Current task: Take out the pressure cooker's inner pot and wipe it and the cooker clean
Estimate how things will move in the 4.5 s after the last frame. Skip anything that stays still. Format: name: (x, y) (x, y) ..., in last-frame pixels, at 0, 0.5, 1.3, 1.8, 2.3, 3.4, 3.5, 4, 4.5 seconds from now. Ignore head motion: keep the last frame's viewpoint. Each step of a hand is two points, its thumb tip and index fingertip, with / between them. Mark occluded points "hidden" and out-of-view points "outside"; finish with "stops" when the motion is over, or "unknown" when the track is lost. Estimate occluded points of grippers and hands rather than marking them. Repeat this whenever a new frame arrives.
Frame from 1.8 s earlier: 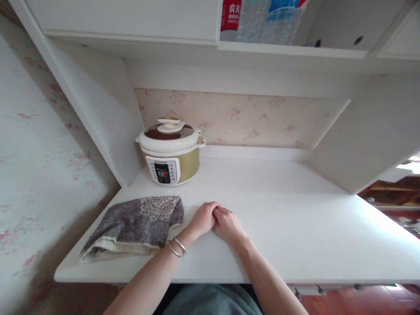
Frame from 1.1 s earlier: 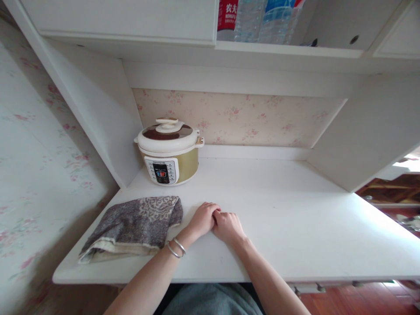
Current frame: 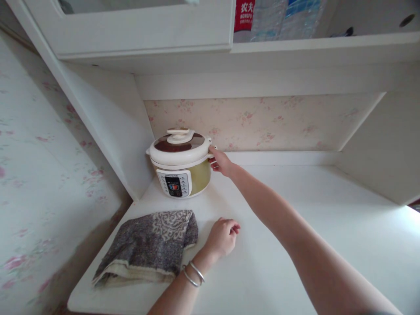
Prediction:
gold and white pressure cooker body: (184, 175) (203, 177) (234, 179) (238, 178) (247, 178) (244, 176) stops
white and brown cooker lid: (180, 146) (201, 146) (236, 146) (240, 146) (249, 145) stops
gray patterned towel: (151, 246) (151, 246) (151, 246) (151, 246) (151, 246) (187, 225) (202, 226) (312, 238) (349, 247)
left hand: (232, 231)/(242, 230) (226, 223)/(228, 215) (221, 206)/(213, 192) (230, 216)/(222, 189) (248, 219)/(239, 195) (254, 255)/(266, 249) (270, 276)/(284, 278) (260, 246)/(268, 254) (258, 241)/(263, 245)

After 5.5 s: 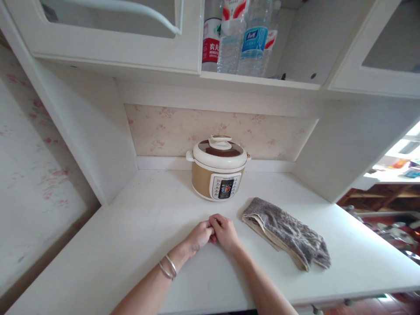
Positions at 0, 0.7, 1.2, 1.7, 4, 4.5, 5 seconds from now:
white and brown cooker lid: (220, 151) (217, 154) (216, 152) (219, 153) (267, 176) (270, 182) (272, 183)
left hand: (217, 231)/(221, 231) (218, 232)/(223, 234) (216, 232)/(221, 233) (216, 231)/(221, 232) (219, 224)/(221, 225) (207, 149)/(204, 157) unknown
right hand: (212, 218)/(210, 226) (205, 138)/(210, 132) (207, 134)/(215, 138) (210, 142)/(217, 136) (270, 187)/(269, 186) (276, 195)/(274, 194) (278, 203)/(274, 202)

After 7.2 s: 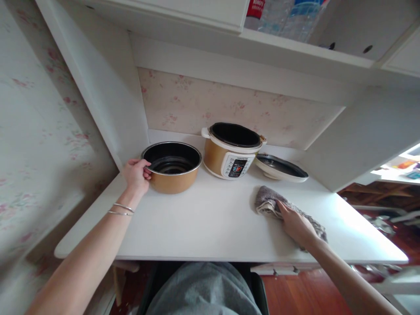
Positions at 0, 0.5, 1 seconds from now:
gray patterned towel: (287, 215) (261, 191) (155, 138)
right hand: (287, 220)/(276, 201) (261, 183)/(257, 175) (159, 153)/(157, 158)

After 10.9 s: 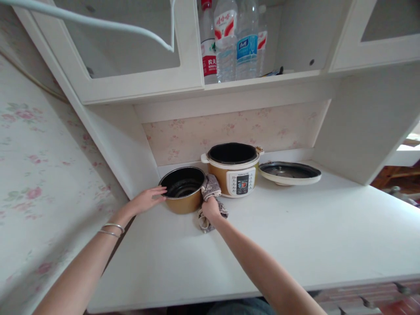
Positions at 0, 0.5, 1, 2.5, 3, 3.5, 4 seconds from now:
gold inner pot with black lining: (183, 189) (182, 186) (183, 186) (185, 185) (184, 185) (189, 180) (195, 182)
gray patterned towel: (212, 201) (210, 203) (209, 202) hidden (211, 203) (205, 215) (231, 240)
left hand: (166, 199)/(168, 192) (183, 198)/(187, 189) (178, 197)/(179, 194) (179, 194)/(180, 196) (168, 194)/(171, 190) (196, 203)/(194, 193) (227, 203)/(232, 206)

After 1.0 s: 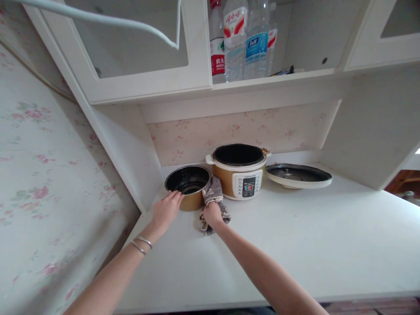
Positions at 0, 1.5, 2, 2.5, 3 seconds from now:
gold inner pot with black lining: (188, 186) (190, 186) (189, 186) (194, 181) (201, 183)
gray patterned towel: (214, 204) hidden (216, 205) (211, 217) (239, 245)
left hand: (183, 198)/(184, 194) (184, 195)/(185, 197) (173, 194)/(176, 190) (201, 204)/(200, 194) (234, 205)/(240, 209)

